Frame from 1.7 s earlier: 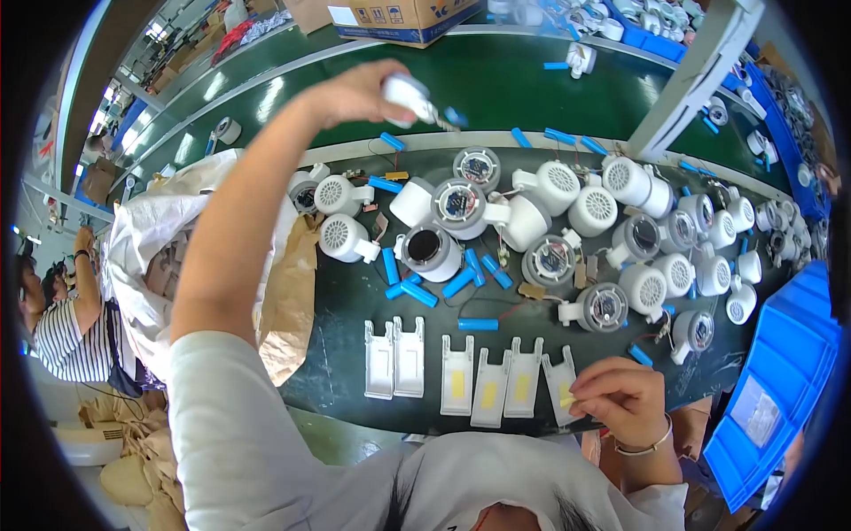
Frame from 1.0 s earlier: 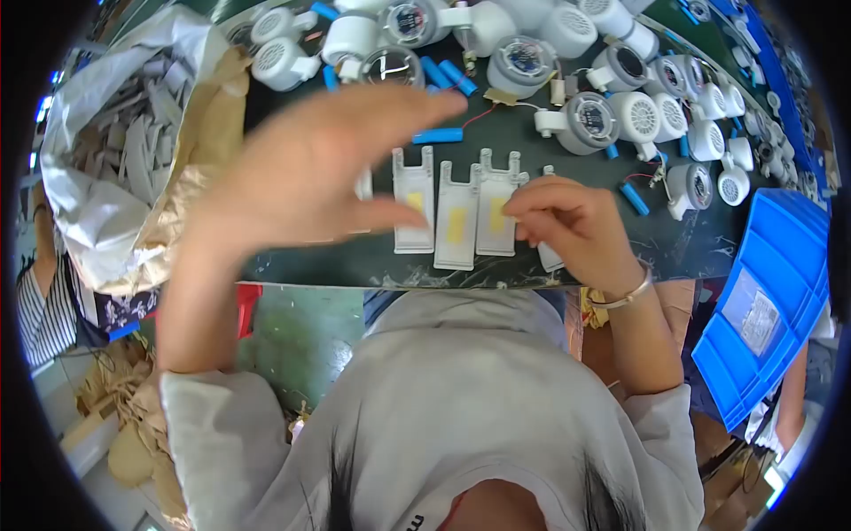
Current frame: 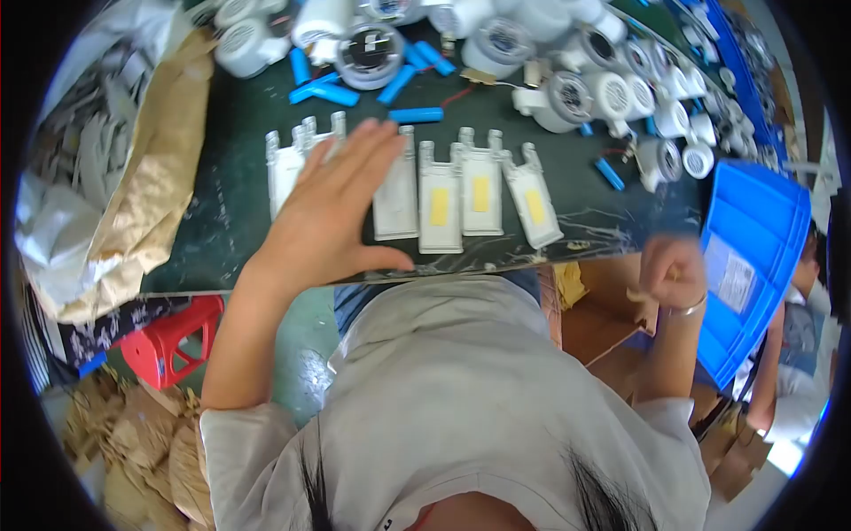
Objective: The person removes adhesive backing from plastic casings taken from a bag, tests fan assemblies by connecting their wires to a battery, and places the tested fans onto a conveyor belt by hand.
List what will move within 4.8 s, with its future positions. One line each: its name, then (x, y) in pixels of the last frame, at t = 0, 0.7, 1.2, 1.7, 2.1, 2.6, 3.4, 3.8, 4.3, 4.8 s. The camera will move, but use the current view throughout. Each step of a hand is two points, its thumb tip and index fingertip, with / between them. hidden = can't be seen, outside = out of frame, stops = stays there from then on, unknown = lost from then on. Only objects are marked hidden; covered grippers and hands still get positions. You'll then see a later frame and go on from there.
yellow adhesive backing strip: (439, 206) (439, 206) (439, 184) hidden hidden hidden hidden hidden hidden hidden
yellow adhesive backing strip: (480, 194) (480, 194) (480, 194) (480, 194) (485, 187) (601, 291) hidden hidden hidden hidden
yellow adhesive backing strip: (535, 206) (535, 206) (535, 206) (535, 206) (535, 206) (535, 206) (544, 187) hidden hidden hidden
left hand: (400, 264)/(400, 139) (431, 260)/(452, 160) (430, 258)/(439, 153) (479, 241)/(511, 152) (475, 229)/(499, 145) (507, 247)/(539, 152) (521, 240)/(545, 160) (525, 209)/(561, 119) outside outside
right hand: (647, 282)/(651, 278) (544, 263)/(537, 256) (466, 196)/(462, 185) (616, 290)/(609, 283) (506, 210)/(504, 202) (612, 301)/(608, 299) (564, 199)/(557, 187) (599, 302)/(599, 297) outside outside

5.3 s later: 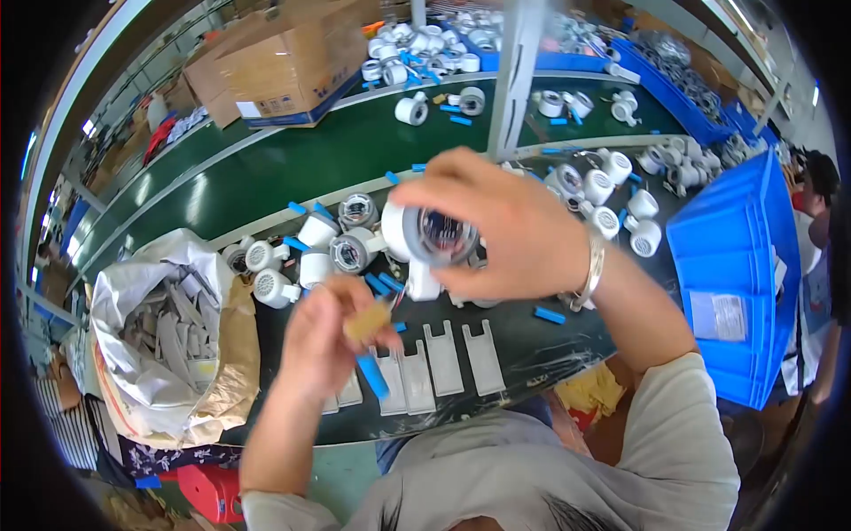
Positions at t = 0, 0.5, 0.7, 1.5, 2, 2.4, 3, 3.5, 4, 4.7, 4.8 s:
white fan head with wired battery: (432, 228) (427, 302) (418, 308) (402, 376) (389, 382) (378, 385) (367, 352) (295, 303) (257, 158) (262, 166) (262, 166)
white fan head with wired battery: (412, 110) (412, 110) (412, 110) (412, 110) (412, 110) (412, 110) hidden hidden hidden (296, 112) (290, 97)
white plastic handle casing: (320, 380) (320, 380) (320, 380) (320, 380) (320, 380) (320, 380) (320, 380) (319, 373) (235, 204) (229, 197) (229, 197)
left hand: (316, 304)/(368, 296) (409, 402)/(427, 374) (408, 408)/(419, 375) (379, 451)/(385, 418) (373, 453)/(380, 423) (369, 460)/(372, 428) (370, 464)/(363, 437) (322, 373)/(310, 373) (240, 212)/(231, 217) (259, 140)/(249, 129) (266, 128)/(260, 115)
right hand: (446, 262)/(407, 201) (449, 333)/(402, 299) (443, 329)/(398, 293) (393, 406)/(369, 354) (379, 405)/(353, 366) (370, 407)/(338, 370) (359, 386)/(325, 326) (298, 329)/(276, 290) (251, 180)/(263, 148) (291, 124)/(290, 105) (279, 96)/(285, 86)

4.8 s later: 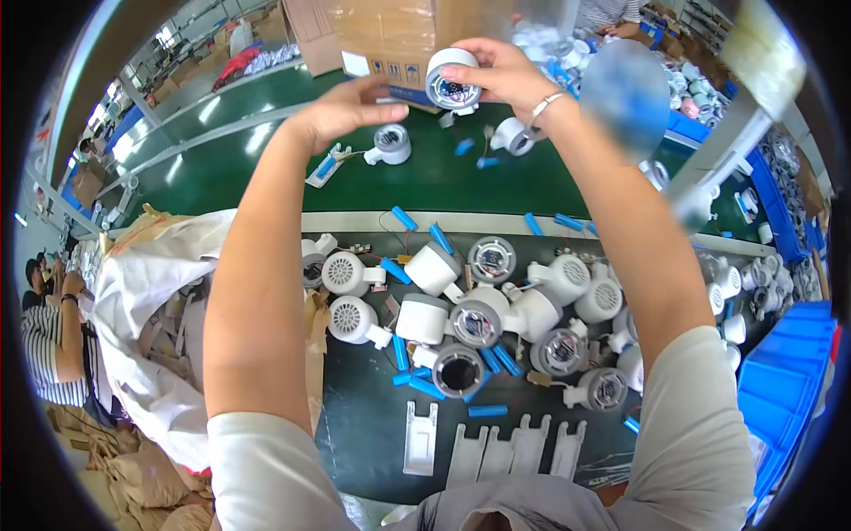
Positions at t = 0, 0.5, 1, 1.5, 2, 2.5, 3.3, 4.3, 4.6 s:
white fan head with wired battery: (453, 80) (621, 316) (578, 494) outside (525, 527) (511, 523) (493, 525) (437, 392) (471, 147)
white plastic handle casing: (420, 439) (420, 439) (420, 439) (420, 439) (420, 439) (420, 439) (420, 439) (426, 442) (418, 203)
left hand: (407, 111)/(391, 84) (502, 424)/(518, 377) (467, 499)/(464, 484) (440, 519)/(437, 502) (435, 518)/(429, 508) (423, 521)/(416, 509) (421, 524)/(404, 511) (427, 443)/(416, 433) (410, 223)/(400, 213)
right hand: (441, 73)/(445, 59) (771, 342)/(657, 315) outside/(603, 467) outside/(552, 494) outside/(540, 478) outside/(520, 472) outside/(502, 491) (436, 419)/(447, 370) (471, 122)/(474, 141)

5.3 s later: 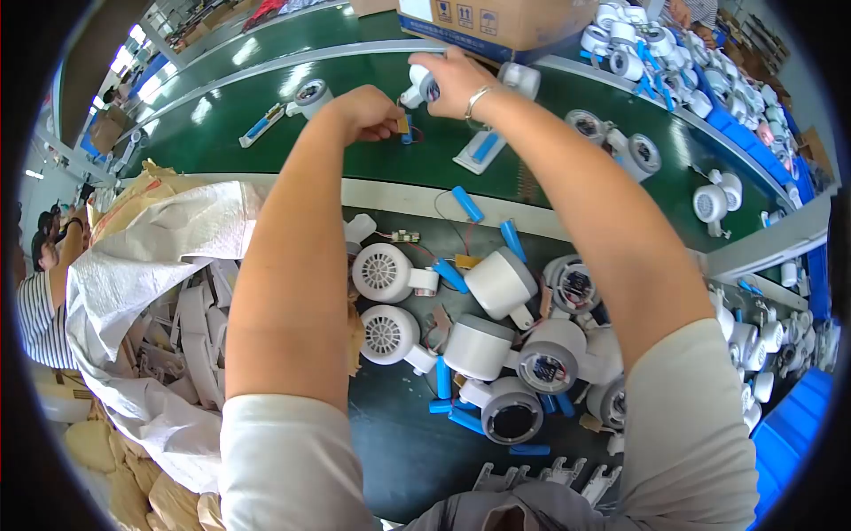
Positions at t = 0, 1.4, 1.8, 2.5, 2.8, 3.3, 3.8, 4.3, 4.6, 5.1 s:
white fan head with wired battery: (425, 82) outside outside outside outside outside outside (602, 105) (562, 110) (562, 110)
white fan head with wired battery: (585, 127) (585, 127) (585, 127) (585, 127) (585, 127) (585, 127) (585, 127) (495, 113) (424, 109) (334, 78)
white fan head with wired battery: (638, 155) (638, 155) (638, 155) (638, 155) (638, 155) (638, 155) (638, 155) (638, 155) (480, 115) (556, 151)
white plastic handle casing: (492, 478) (492, 478) (492, 478) (492, 478) (492, 478) (483, 476) (504, 474) (538, 157) stops
left hand: (402, 111)/(400, 121) outside outside outside outside/(486, 529) (497, 506)/(487, 502) (511, 485)/(494, 487) (497, 69)/(481, 72) (429, 128)/(438, 84) (375, 192)/(329, 81)
right hand: (433, 106)/(410, 60) outside outside outside unknown

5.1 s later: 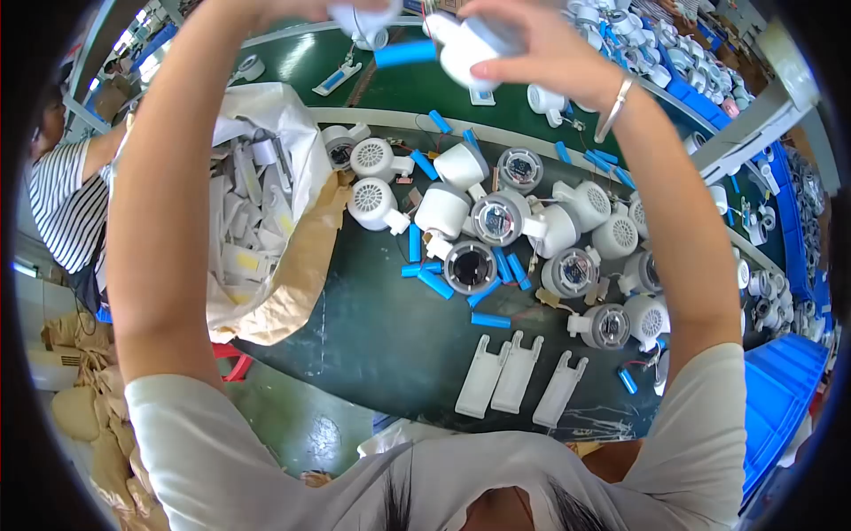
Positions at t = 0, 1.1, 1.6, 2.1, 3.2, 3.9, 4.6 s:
white fan head with wired battery: (362, 16) (356, 182) stops
white fan head with wired battery: (479, 50) (423, 156) stops
white fan head with wired battery: (547, 98) hidden (503, 91) outside (567, 175) stops
white fan head with black display and battery: hidden hidden (548, 90) (579, 143) (617, 244) (588, 301) (572, 372)
left hand: (383, 38)/(364, 11) (622, 277)/(613, 228) (520, 96)/(501, 70) outside (557, 447)/(601, 304) (522, 457)/(536, 444) (502, 486)/(518, 467)
right hand: (471, 92)/(455, 34) (594, 143)/(590, 133) (545, 90)/(553, 67) (597, 169)/(590, 118) (617, 425)/(684, 296) (576, 443)/(657, 358) (546, 489)/(663, 433)

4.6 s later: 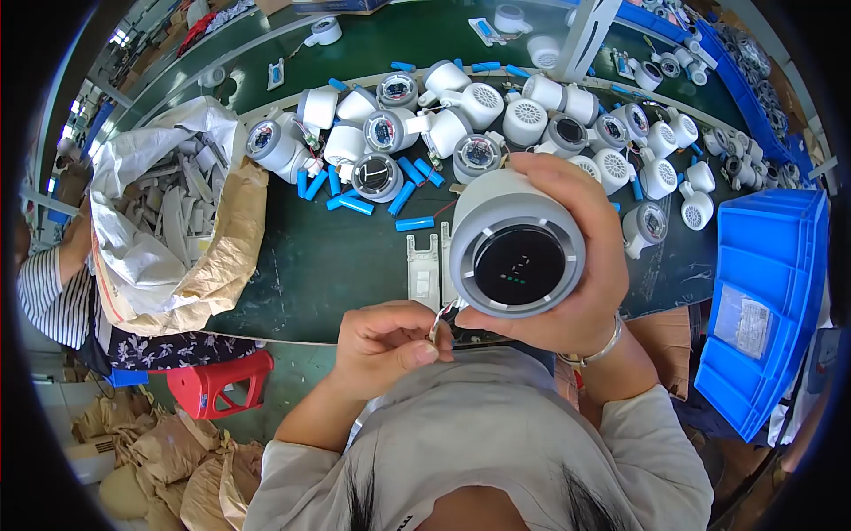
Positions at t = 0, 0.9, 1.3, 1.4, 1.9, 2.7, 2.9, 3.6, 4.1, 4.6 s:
white fan head with black display and battery: (516, 250) (510, 258) (537, 250) (539, 232) (480, 163) (450, 178) (448, 182) outside (331, 4) (331, 4)
white fan head with wired battery: hidden hidden hidden hidden hidden hidden hidden hidden (494, 9) outside
white fan head with wired battery: (543, 50) (543, 50) (543, 50) (543, 50) (543, 50) (543, 50) (543, 50) (543, 50) (543, 50) (416, 10)
white plastic handle casing: (423, 269) (423, 269) (423, 269) (423, 269) (423, 269) (409, 248) (385, 255) (295, 39) (295, 59) (294, 46)
left hand: (434, 355)/(445, 328) (432, 360)/(444, 333) (460, 362)/(466, 333) (445, 348)/(448, 325) (425, 271)/(421, 260) (407, 270)/(403, 258) (384, 273)/(370, 249) (294, 69)/(282, 60) (291, 68)/(286, 56) (445, 50)/(445, 31)
right hand: (457, 324)/(534, 172) (459, 321)/(525, 183) (472, 322)/(548, 183) (473, 303)/(548, 173) (458, 205)/(485, 129) (438, 219)/(454, 146) (439, 222)/(451, 149) (349, 12)/outside (464, 2)/outside outside

